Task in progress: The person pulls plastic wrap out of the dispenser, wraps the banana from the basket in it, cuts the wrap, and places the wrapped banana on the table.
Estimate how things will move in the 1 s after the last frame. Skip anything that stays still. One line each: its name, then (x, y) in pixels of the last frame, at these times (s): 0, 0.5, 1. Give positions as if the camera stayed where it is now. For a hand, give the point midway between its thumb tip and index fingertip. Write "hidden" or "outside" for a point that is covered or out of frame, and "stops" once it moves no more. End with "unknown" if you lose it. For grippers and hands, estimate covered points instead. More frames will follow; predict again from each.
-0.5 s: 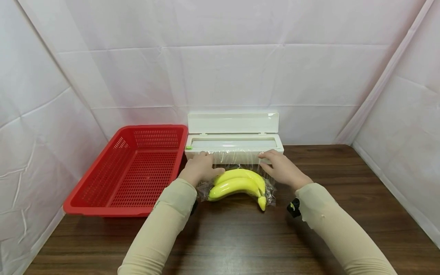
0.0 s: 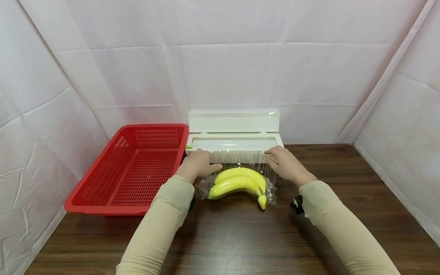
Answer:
left hand: (218, 162) (215, 162) (210, 154)
right hand: (265, 156) (269, 153) (274, 149)

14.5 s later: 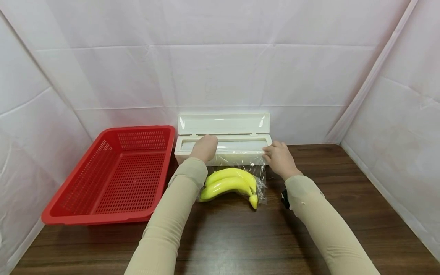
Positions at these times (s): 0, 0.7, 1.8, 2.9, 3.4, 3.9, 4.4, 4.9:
left hand: (214, 148) (219, 148) (221, 148) (223, 150) (224, 150) (226, 150) stops

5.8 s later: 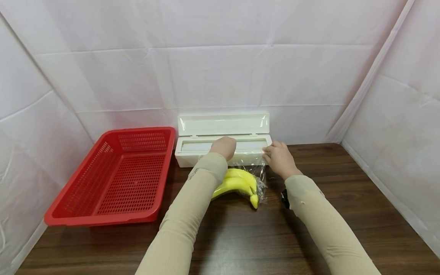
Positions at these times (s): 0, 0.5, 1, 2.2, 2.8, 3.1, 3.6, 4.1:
left hand: (230, 152) (232, 152) (234, 151) (236, 152) (239, 152) (240, 153) (242, 155) (244, 156)

